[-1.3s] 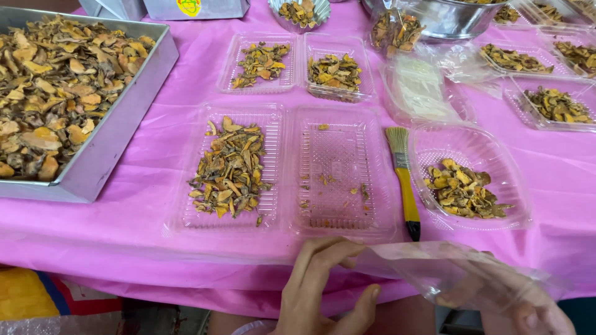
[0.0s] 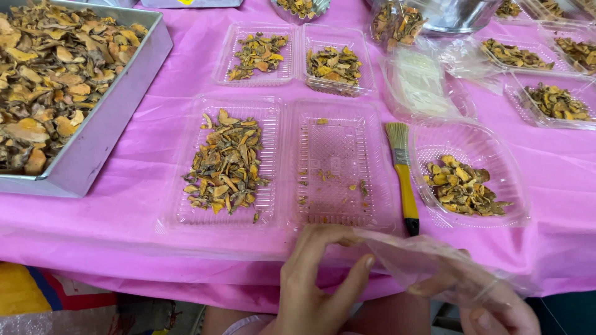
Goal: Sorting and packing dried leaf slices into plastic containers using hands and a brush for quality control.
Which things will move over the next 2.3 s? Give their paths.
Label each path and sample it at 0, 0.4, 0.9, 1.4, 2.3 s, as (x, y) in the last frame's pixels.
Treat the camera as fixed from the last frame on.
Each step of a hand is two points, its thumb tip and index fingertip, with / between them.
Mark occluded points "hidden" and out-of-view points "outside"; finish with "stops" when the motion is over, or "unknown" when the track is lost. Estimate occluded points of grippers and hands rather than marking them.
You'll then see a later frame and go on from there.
small empty clear plastic bag: (442, 268) (429, 236) (448, 289) (445, 254) (391, 318)
left hand: (365, 257)/(358, 237) (369, 284)/(358, 246) (393, 294)/(374, 276) (361, 260)/(357, 264) (372, 321)/(390, 259)
right hand: (478, 314)/(440, 259) (468, 279)/(461, 254) (507, 331)/(490, 306) (511, 311)/(443, 277) (405, 296)/(398, 303)

